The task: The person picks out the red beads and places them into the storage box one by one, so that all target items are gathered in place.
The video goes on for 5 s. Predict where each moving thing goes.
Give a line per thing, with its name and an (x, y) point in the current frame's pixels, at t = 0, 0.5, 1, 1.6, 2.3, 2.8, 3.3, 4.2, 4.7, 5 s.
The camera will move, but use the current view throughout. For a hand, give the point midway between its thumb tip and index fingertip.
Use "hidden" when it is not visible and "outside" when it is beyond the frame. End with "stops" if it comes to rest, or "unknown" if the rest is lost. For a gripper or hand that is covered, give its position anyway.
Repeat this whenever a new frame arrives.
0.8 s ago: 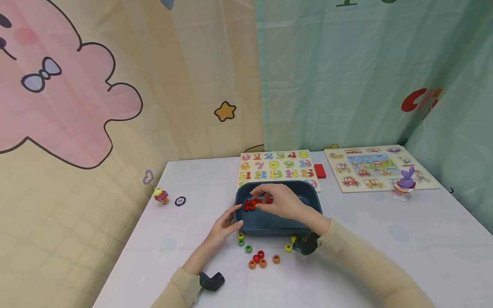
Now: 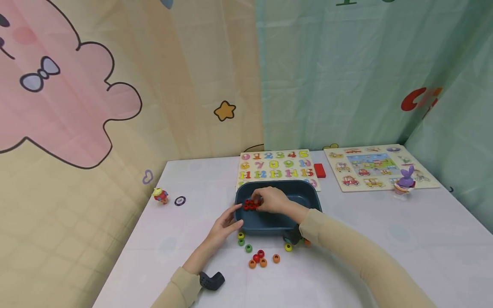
red bead: (260, 253) (260, 253) (260, 253) (260, 253) (260, 254) (264, 235) (261, 201) (264, 205) stops
right hand: (252, 206) (254, 205) (259, 204) (256, 254) (256, 257) (261, 239) (259, 202) (261, 207) (258, 199) (255, 226)

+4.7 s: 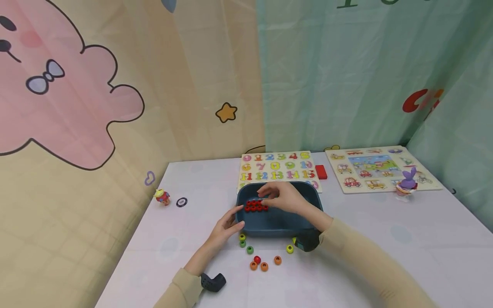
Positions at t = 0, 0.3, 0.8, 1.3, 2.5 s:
red bead: (257, 259) (257, 259) (257, 259) (257, 258) (274, 203)
right hand: (259, 200) (256, 227) (251, 260) (252, 261) (272, 206)

